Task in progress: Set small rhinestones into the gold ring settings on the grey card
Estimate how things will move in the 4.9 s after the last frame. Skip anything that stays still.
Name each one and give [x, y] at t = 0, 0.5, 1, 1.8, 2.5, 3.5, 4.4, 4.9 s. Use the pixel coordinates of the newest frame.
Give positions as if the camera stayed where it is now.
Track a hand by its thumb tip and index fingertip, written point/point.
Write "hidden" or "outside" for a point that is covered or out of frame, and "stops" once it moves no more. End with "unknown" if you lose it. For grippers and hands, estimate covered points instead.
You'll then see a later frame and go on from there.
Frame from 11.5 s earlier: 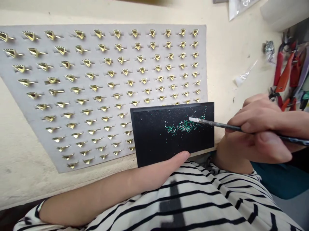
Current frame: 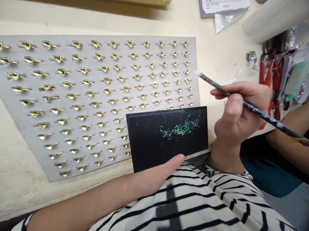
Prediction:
thin dark rhinestone picker brush with white tip: [247, 105] [239, 107] [226, 101] [217, 103] [218, 101] stops
right hand: [237, 96]/[227, 86] [225, 98]/[216, 90] [213, 97]/[206, 84] [206, 98]/[198, 87] [209, 96]/[201, 85] stops

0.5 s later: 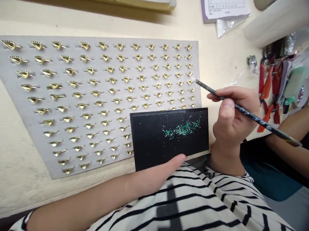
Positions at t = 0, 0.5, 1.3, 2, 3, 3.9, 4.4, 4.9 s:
thin dark rhinestone picker brush with white tip: [240, 108] [227, 103] [218, 104] [220, 102] stops
right hand: [227, 100]/[217, 92] [215, 98]/[208, 86] [208, 99]/[200, 89] [211, 97]/[203, 87] stops

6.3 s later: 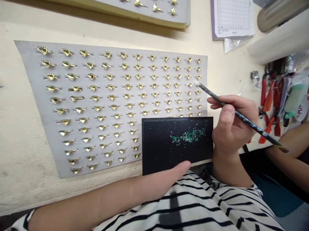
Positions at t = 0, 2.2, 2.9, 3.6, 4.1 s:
thin dark rhinestone picker brush with white tip: [237, 114] [234, 112] [241, 135] [237, 143] [243, 114]
right hand: [228, 106]/[222, 97] [225, 105]/[218, 97] [245, 136]/[230, 132] [239, 146]/[227, 144] [242, 107]/[231, 100]

